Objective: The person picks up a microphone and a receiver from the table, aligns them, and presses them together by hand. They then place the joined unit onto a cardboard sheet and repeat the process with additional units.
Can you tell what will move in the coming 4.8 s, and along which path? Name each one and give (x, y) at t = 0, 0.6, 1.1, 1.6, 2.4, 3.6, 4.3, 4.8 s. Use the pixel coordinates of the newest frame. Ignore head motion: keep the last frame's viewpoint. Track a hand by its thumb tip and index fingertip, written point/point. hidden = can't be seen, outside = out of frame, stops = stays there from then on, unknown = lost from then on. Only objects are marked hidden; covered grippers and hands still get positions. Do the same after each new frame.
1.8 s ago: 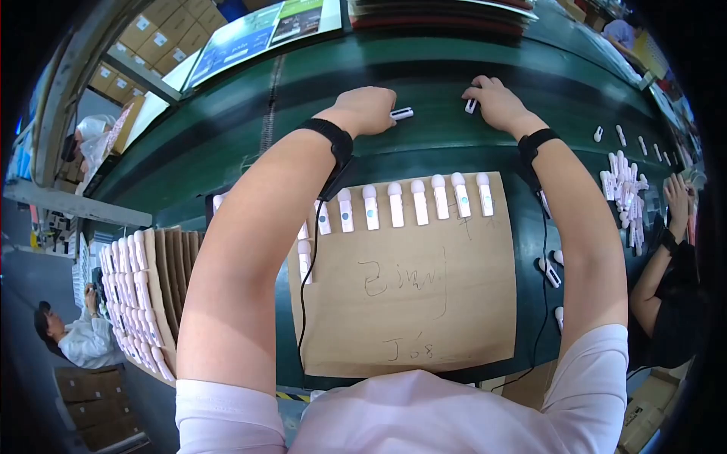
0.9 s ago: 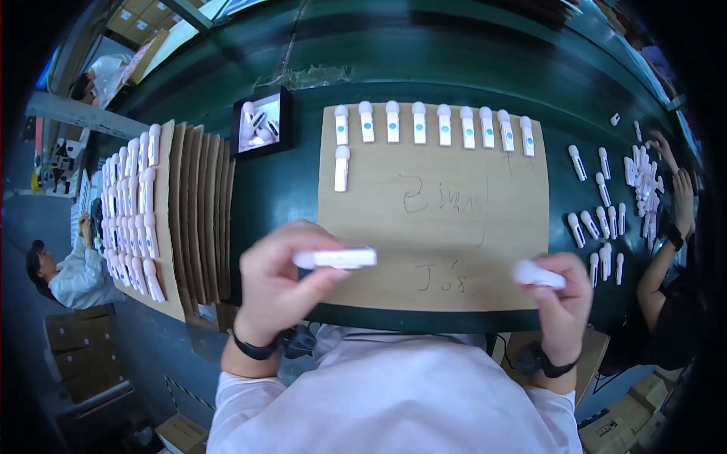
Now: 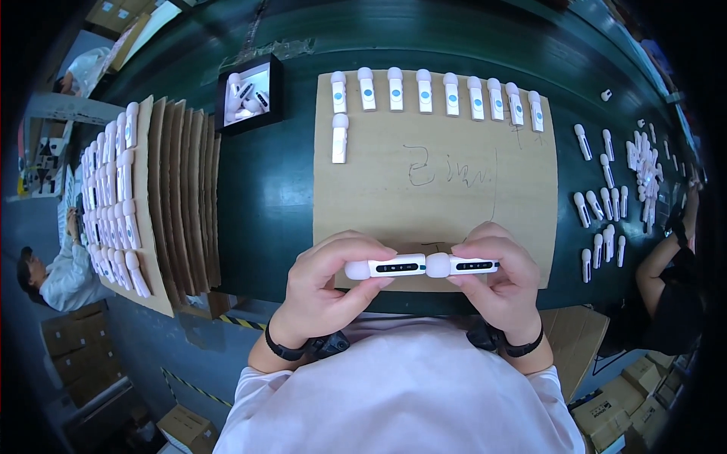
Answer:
small white microphone-shaped device: (386, 268) (390, 269) (387, 266) (403, 265) (405, 262) (371, 140) (364, 127) (364, 127)
small white microphone-shaped device: (461, 266) (466, 265) (460, 265) (474, 259) (424, 263) (396, 141) (392, 129) (392, 129)
small white microphone-shaped device: (605, 94) (605, 94) (605, 94) (605, 94) (605, 94) (605, 94) (605, 94) (509, 46)
left hand: (385, 280)/(387, 255) (384, 280)/(390, 257) (389, 276)/(395, 255) (391, 270)/(401, 253) (404, 270)/(415, 239) (374, 176)/(378, 167) (322, 158)/(318, 150) (318, 155)/(317, 155)
right hand: (450, 278)/(455, 254) (451, 276)/(459, 254) (456, 278)/(462, 263) (472, 267)/(478, 255) (427, 274)/(427, 243) (415, 180)/(408, 167) (493, 81)/(491, 69) (524, 55)/(517, 44)

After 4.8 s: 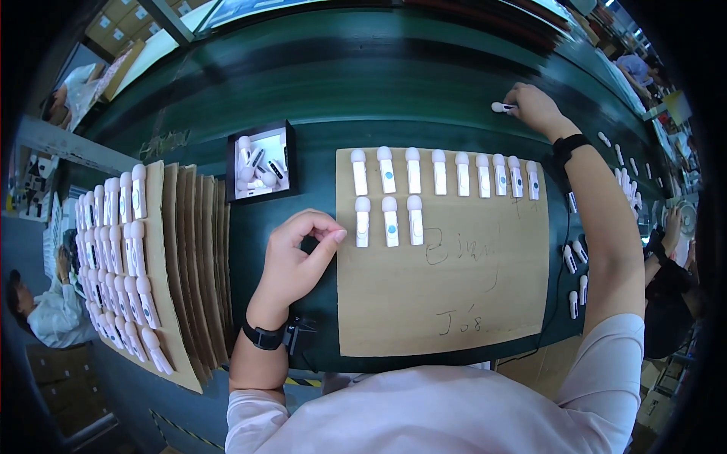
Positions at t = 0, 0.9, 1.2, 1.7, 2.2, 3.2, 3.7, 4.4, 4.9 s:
small white microphone-shaped device: (505, 108) (495, 303) (492, 302) (485, 303) (484, 305) (449, 242) (442, 228) (443, 220) (443, 220)
small white microphone-shaped device: (578, 146) (578, 146) (578, 146) (578, 146) (578, 146) (578, 146) (578, 146) (578, 146) (468, 96)
left hand: (339, 234)/(338, 233) (442, 302)/(457, 272) (440, 299)/(457, 274) (440, 297)/(455, 272) (439, 298)/(459, 272) (399, 248)/(399, 235) (391, 247)/(385, 237) (423, 303)/(423, 286) (429, 309)/(425, 292)
right hand: (517, 112)/(510, 101) (470, 303)/(487, 282) (472, 304)/(483, 278) (466, 302)/(480, 272) (468, 299)/(480, 275) (452, 252)/(451, 236) (446, 251)/(443, 237) (488, 124)/(487, 110) (480, 104)/(480, 95)

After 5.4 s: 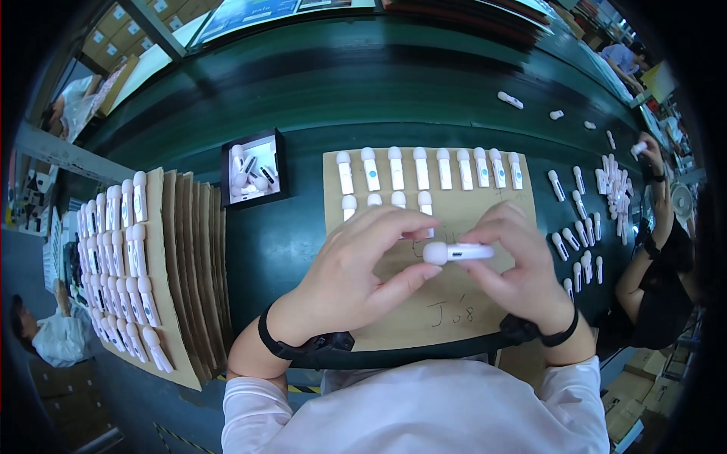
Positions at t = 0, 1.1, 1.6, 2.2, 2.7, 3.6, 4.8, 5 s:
small white microphone-shaped device: (458, 252) (451, 271) (451, 273) (456, 277) (453, 221) (447, 212) stops
small white microphone-shaped device: (556, 115) (556, 115) (556, 115) (556, 115) (556, 115) (556, 115) (358, 192) (335, 195)
left hand: (423, 267)/(429, 238) (429, 284)/(437, 255) (428, 280)/(442, 257) (441, 283)/(444, 263) (427, 301)/(419, 281) (423, 305)/(414, 286) (371, 211)/(364, 190) (362, 204)/(356, 187)
right hand: (467, 263)/(468, 244) (452, 283)/(460, 256) (455, 282)/(461, 259) (457, 284)/(463, 269) (459, 241)/(459, 226) (474, 210)/(469, 191) (395, 195)/(389, 176) (381, 115)/(383, 106)

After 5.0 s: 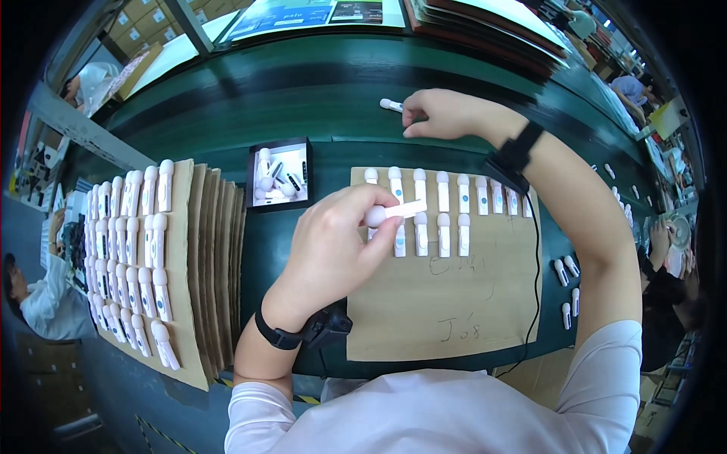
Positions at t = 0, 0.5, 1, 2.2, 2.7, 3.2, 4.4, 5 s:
small white microphone-shaped device: (395, 211) (398, 217) (443, 254) (459, 270) (456, 269) (459, 274) (485, 279) (480, 242)
small white microphone-shaped device: (394, 106) (383, 104) (496, 239) (515, 279) (512, 279) (504, 278) (518, 260) (502, 249)
left hand: (392, 220)/(387, 204) (397, 238)/(401, 216) (430, 271)/(438, 247) (433, 284)/(448, 261) (436, 280)/(453, 259) (436, 279)/(454, 264) (467, 290)/(483, 272) (468, 283)/(476, 269)
right hand: (408, 136)/(409, 128) (399, 117)/(393, 114) (485, 256)/(487, 234) (490, 290)/(503, 271) (493, 292)/(504, 274) (493, 293)/(499, 270) (516, 270)/(517, 255) (500, 272)/(503, 265)

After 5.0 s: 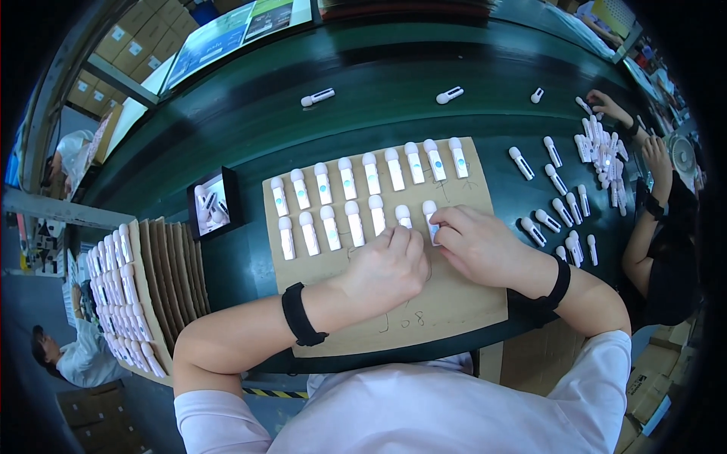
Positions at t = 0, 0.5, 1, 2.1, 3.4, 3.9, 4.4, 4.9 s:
small white microphone-shaped device: (404, 220) (397, 204) (399, 213) stops
small white microphone-shaped device: (433, 222) (425, 206) stops
small white microphone-shaped device: (318, 96) (318, 96) (318, 96) (281, 247) (328, 334) (331, 323) (347, 331) (288, 314)
small white microphone-shaped device: (450, 95) (450, 95) (450, 95) (441, 242) (393, 326) (392, 320) (362, 329) (323, 331)
left hand: (403, 267)/(409, 251) (404, 250)/(406, 238) (272, 137)/(271, 130) (296, 253)/(295, 230) (343, 337)/(338, 322) (348, 325)/(344, 310) (358, 334)/(353, 317) (303, 317)/(296, 301)
right hand: (445, 248)/(444, 240) (437, 234)/(433, 223) (446, 117)/(435, 98) (458, 250)/(452, 225) (404, 329)/(402, 310) (414, 320)/(413, 294) (386, 325)/(362, 314) (347, 333)/(332, 314)

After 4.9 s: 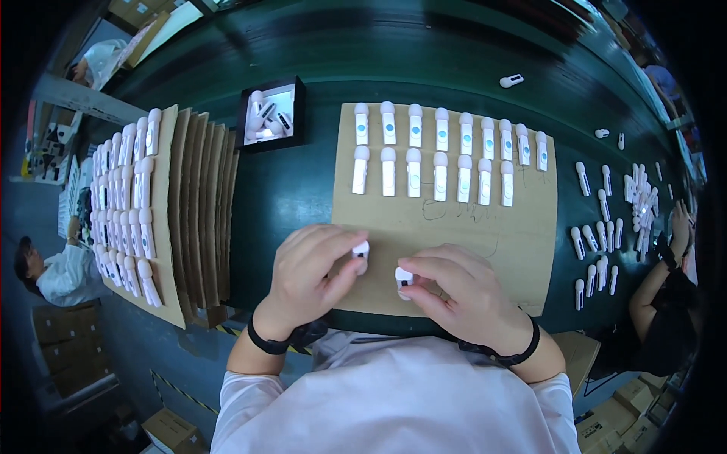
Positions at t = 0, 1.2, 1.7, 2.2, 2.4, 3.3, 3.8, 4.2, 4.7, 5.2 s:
small white microphone-shaped device: (360, 253) (356, 218) stops
small white microphone-shaped device: (404, 280) (385, 217) stops
small white microphone-shaped device: (511, 81) (511, 81) (458, 67) (454, 116) (454, 244) (486, 283) (480, 283) (477, 286) (505, 268) (535, 200)
left hand: (360, 262)/(363, 240) (353, 251)/(355, 240) (326, 237)/(322, 228) (338, 245)/(334, 233) (385, 266)/(388, 244) (432, 290)/(437, 264) (429, 288)/(437, 266) (429, 289)/(437, 264) (421, 277)/(426, 262) (356, 246)/(353, 235)
right hand: (410, 290)/(408, 264) (424, 212)/(418, 188) (472, 70)/(467, 60) (470, 139)/(470, 119) (464, 256)/(466, 236) (452, 292)/(462, 269) (455, 288)/(461, 264) (456, 289)/(460, 269) (482, 277)/(488, 263) (532, 221)/(537, 211)

